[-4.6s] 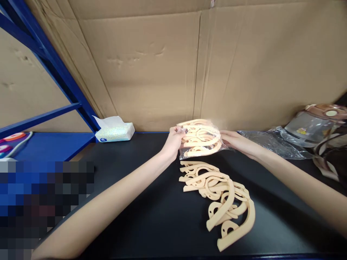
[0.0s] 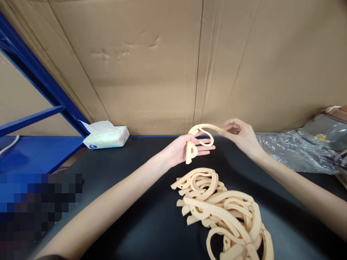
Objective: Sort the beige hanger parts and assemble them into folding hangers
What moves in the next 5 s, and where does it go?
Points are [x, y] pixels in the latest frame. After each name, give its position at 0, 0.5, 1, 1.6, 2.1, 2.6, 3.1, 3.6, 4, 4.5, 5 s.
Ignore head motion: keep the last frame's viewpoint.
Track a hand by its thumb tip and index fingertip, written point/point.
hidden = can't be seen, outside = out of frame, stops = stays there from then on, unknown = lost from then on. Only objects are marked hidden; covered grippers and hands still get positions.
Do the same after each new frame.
curved beige hanger arm: [214, 128] [214, 140] [225, 151] stops
beige hanger hook: [207, 139] [205, 146] [202, 142] [200, 138] [213, 142] [199, 147] stops
short beige hanger end piece: [190, 152] [195, 164] hidden hidden hidden [211, 150] [196, 146] [174, 143] [173, 145] [172, 148] [171, 152]
curved beige hanger arm: [192, 134] [197, 140] [209, 134] [223, 126] [221, 131] [234, 125] [211, 134] [232, 135] [231, 145] [225, 144] [227, 148]
left hand: [200, 142]/[208, 134] [206, 154]/[211, 153] unknown
right hand: [220, 132]/[224, 128] [212, 139]/[208, 143] [214, 138]/[219, 142] [221, 128]/[216, 125] [224, 136]/[220, 137] [243, 119]/[245, 115] [217, 137]/[215, 139] [230, 129]/[226, 130] [236, 147]/[230, 147] [224, 146]/[222, 144] [216, 214]/[215, 205]

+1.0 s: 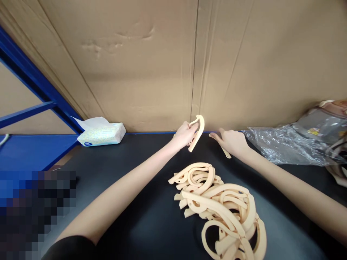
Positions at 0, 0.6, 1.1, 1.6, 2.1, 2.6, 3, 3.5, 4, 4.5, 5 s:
beige hanger hook: [199, 138] [197, 133] [210, 138] [196, 142] stops
short beige hanger end piece: hidden hidden hidden [207, 145] [193, 141] [170, 139] [170, 141] [169, 144] [167, 147] stops
curved beige hanger arm: [205, 129] [220, 121] [218, 126] [230, 120] [207, 129] [229, 130] [228, 140] [221, 139] [224, 143] stops
short beige hanger end piece: hidden hidden hidden hidden hidden hidden hidden hidden hidden [204, 220] [237, 232]
curved beige hanger arm: hidden hidden hidden hidden hidden hidden hidden hidden hidden [222, 168] [234, 179]
right hand: [211, 133]/[216, 137] [218, 123]/[212, 120] [221, 131]/[216, 132] [239, 114]/[241, 110] [213, 132]/[211, 134] [226, 125]/[222, 126] [232, 142]/[227, 142] [220, 142]/[219, 139] [212, 206]/[211, 198] [231, 185]/[220, 166] [241, 189]/[228, 179]

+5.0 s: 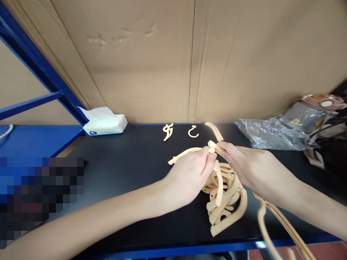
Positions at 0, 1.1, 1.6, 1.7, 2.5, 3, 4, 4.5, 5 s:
short beige hanger end piece: [218, 177] [169, 126] [169, 126] [169, 126] [169, 126] hidden hidden hidden hidden
curved beige hanger arm: [221, 152] [225, 119] [209, 123] [214, 132] [213, 126] [213, 127] [216, 129] stops
beige hanger hook: [264, 227] [203, 127] [200, 131] [198, 125] [191, 120] [187, 117] [171, 124] [190, 128] hidden
short beige hanger end piece: hidden [183, 144] [188, 148] [183, 145] [190, 137] [194, 132] [242, 147] [236, 149] [200, 123]
curved beige hanger arm: hidden [190, 123] [192, 125] [194, 123] [194, 126] [195, 116] [219, 115] [218, 117] [201, 113]
left hand: [216, 152]/[213, 169] [197, 131]/[200, 132] [201, 137]/[208, 134] [194, 135]/[200, 132] [196, 130]/[193, 131] [189, 112]/[189, 118] [173, 123]/[171, 128] [194, 127]/[189, 130] [189, 119]/[192, 119]
right hand: [226, 157]/[217, 153] [232, 122]/[241, 118] [211, 126]/[205, 127] [210, 122]/[209, 132] [210, 129]/[214, 128] [196, 115]/[193, 123] [213, 105]/[210, 101] [215, 107]/[214, 99] [213, 111]/[209, 108]

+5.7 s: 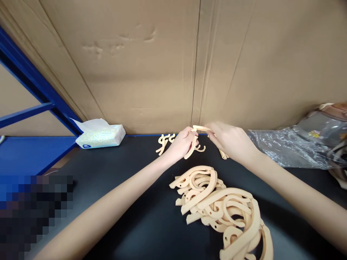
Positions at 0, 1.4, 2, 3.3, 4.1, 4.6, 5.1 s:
short beige hanger end piece: [191, 147] [171, 136] hidden hidden hidden hidden hidden
curved beige hanger arm: [204, 129] [230, 140] [228, 142] hidden hidden [227, 144] [227, 144]
short beige hanger end piece: hidden hidden hidden [204, 143] [169, 147] hidden hidden
curved beige hanger arm: hidden hidden hidden [214, 122] [235, 112] [212, 124] [230, 128]
beige hanger hook: hidden hidden hidden [239, 174] [252, 144] [202, 138] [198, 139]
short beige hanger end piece: hidden hidden hidden [276, 201] [232, 177] [185, 152] [191, 152]
curved beige hanger arm: hidden hidden hidden [257, 175] [219, 148] [191, 129] [194, 131]
left hand: [195, 131]/[197, 137] [176, 143]/[175, 135] [188, 193]/[185, 174] [206, 118]/[203, 132] [183, 121]/[188, 135] [201, 142]/[208, 134] [198, 134]/[194, 140]
right hand: [212, 133]/[210, 133] [242, 144]/[238, 143] [233, 148]/[229, 147] [216, 122]/[210, 122] [240, 110]/[243, 107] [218, 127]/[212, 123] [234, 130]/[232, 131]

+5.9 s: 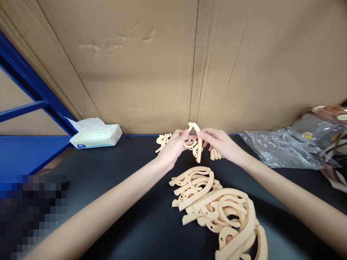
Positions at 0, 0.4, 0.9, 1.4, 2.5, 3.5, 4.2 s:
curved beige hanger arm: [226, 139] [225, 146] [225, 146] hidden hidden hidden hidden
beige hanger hook: [189, 141] [194, 127] [186, 133] hidden [185, 144] stops
short beige hanger end piece: [198, 152] [250, 164] [268, 163] [232, 154] [162, 130] hidden hidden
curved beige hanger arm: [197, 134] [215, 118] [231, 125] [232, 112] [235, 132] [224, 140] [225, 144]
left hand: [188, 130]/[189, 135] [196, 125]/[192, 133] [188, 133]/[187, 143] [192, 127]/[198, 141] [164, 127]/[168, 133] [181, 165]/[174, 164] [185, 188]/[182, 177]
right hand: [200, 132]/[198, 139] [215, 121]/[208, 119] [222, 117]/[222, 125] [238, 109]/[242, 103] [228, 121]/[227, 124] [229, 151]/[227, 150] [210, 170]/[204, 163]

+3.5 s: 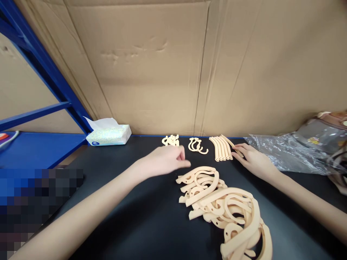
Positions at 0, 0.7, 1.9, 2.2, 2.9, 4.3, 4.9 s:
short beige hanger end piece: hidden hidden [207, 130] [175, 143] hidden hidden hidden
curved beige hanger arm: hidden hidden [220, 124] [227, 126] [210, 117] [232, 143] [231, 148]
beige folding hanger: [198, 176] [202, 175] [267, 134] [269, 139] [190, 126] [187, 138] [196, 144]
left hand: [188, 163]/[181, 162] [192, 184]/[189, 175] [202, 129]/[200, 137] [180, 133]/[177, 138] [201, 127]/[199, 126] [198, 124]/[188, 135] [194, 130]/[195, 135]
right hand: [234, 153]/[232, 152] [216, 168]/[210, 162] [212, 123]/[218, 132] [223, 119]/[222, 126] [216, 128]/[213, 120] [229, 141]/[228, 144] [215, 139]/[228, 137]

